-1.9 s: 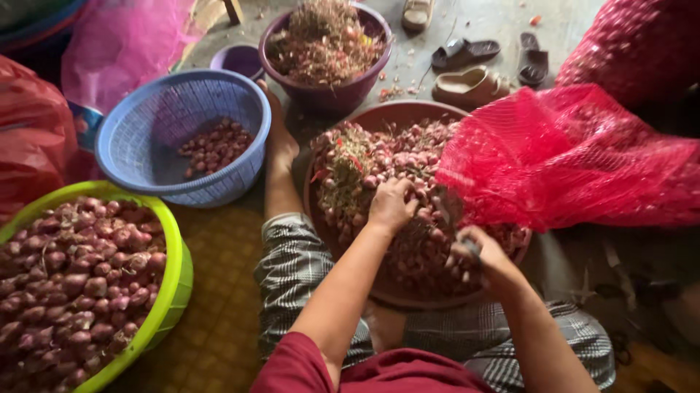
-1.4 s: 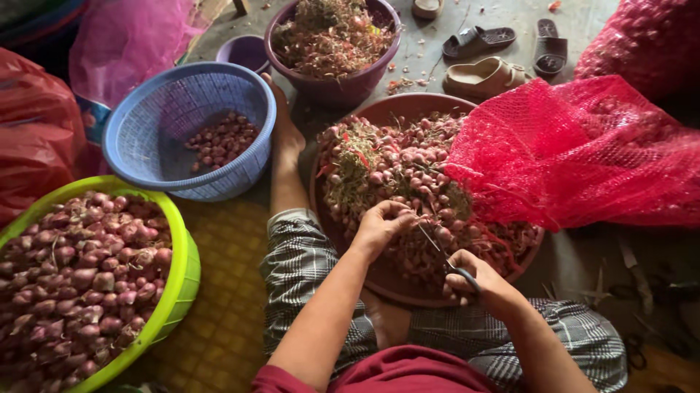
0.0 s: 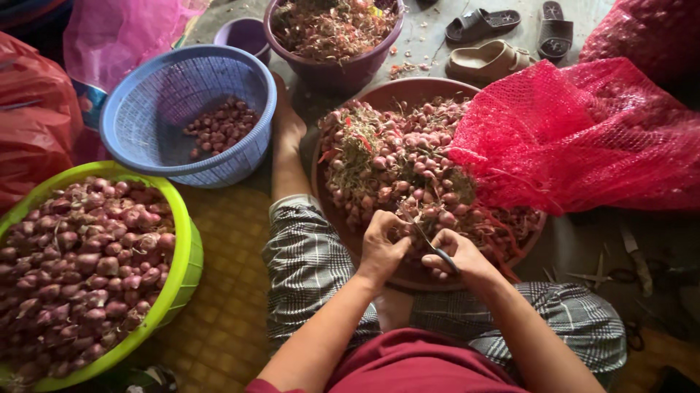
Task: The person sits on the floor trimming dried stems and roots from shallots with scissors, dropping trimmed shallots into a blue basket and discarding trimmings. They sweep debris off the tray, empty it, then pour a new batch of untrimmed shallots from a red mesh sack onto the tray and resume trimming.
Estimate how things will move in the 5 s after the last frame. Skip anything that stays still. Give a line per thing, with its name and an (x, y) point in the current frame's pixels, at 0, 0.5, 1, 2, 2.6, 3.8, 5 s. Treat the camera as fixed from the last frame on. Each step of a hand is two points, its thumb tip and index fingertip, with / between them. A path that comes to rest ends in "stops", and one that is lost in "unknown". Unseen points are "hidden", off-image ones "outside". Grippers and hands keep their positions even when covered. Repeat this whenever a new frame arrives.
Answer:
black-handled scissors: (435, 250) (444, 259) (440, 248) (429, 220) (428, 221) (425, 207) (442, 221)
small red shallot: (402, 229) (390, 221) (390, 230) hidden hidden hidden hidden
left hand: (409, 238)/(401, 227) (398, 223)/(386, 220) (391, 220)/(388, 217) (411, 208)/(406, 197) (406, 201)/(403, 196) (419, 199)/(414, 189) (421, 201)/(431, 191)
right hand: (427, 259)/(436, 251) (441, 275)/(450, 265) (433, 264)/(441, 254) (424, 229)/(433, 231) (420, 230)/(432, 232) (421, 226)/(442, 206) (432, 224)/(436, 223)

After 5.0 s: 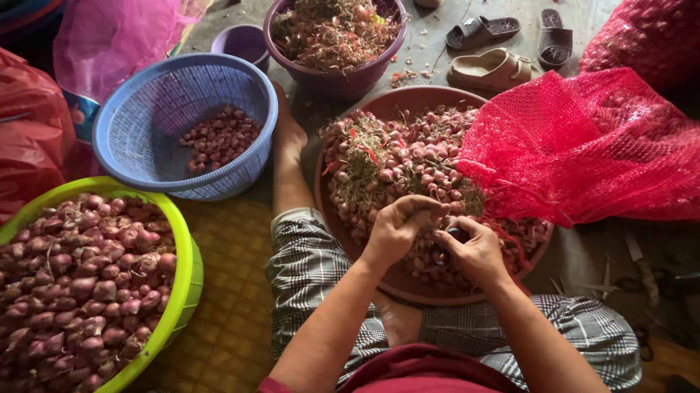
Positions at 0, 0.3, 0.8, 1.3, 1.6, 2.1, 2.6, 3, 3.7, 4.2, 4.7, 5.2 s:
black-handled scissors: (448, 233) (450, 232) (437, 248) (453, 234) (454, 232) (475, 245) (444, 240) (470, 244) (453, 253) (443, 248) (442, 251) (462, 250)
small red shallot: hidden hidden hidden hidden hidden hidden hidden hidden (425, 224) (420, 230) (420, 237) (417, 237)
left hand: (429, 213)/(439, 204) (428, 214)/(438, 206) (424, 211)/(436, 197) (410, 202)/(415, 198) (418, 210)/(422, 205) (434, 222)/(429, 213) (433, 225)/(425, 223) (436, 218)/(433, 217) (432, 229)/(425, 222) (427, 236)/(417, 228) (429, 241)/(418, 234) (430, 240)/(423, 233)
right hand: (438, 236)/(442, 234) (440, 235)/(441, 223) (469, 254)/(444, 253) (454, 254)/(447, 230) (453, 254)/(452, 229) (481, 262)/(474, 251) (449, 254)/(450, 249) (474, 258)/(471, 248) (460, 270)/(457, 263) (446, 260)/(447, 255) (443, 264)/(443, 257) (459, 268)/(458, 257)

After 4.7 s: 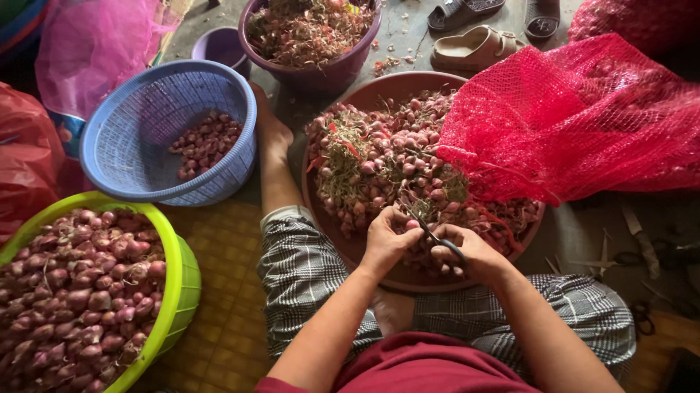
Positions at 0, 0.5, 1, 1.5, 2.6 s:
black-handled scissors: (433, 238) (454, 236) (463, 255) (456, 237) (427, 235)
small red shallot: (411, 226) (408, 226) (425, 236) hidden hidden
left hand: (420, 229)/(409, 222) (421, 228)/(414, 222) (430, 242)/(423, 235) (397, 206)/(393, 218) (407, 227)/(398, 215)
right hand: (435, 251)/(436, 244) (450, 254)/(450, 243) (469, 275)/(467, 264) (457, 256)/(455, 243) (420, 247)/(426, 239)

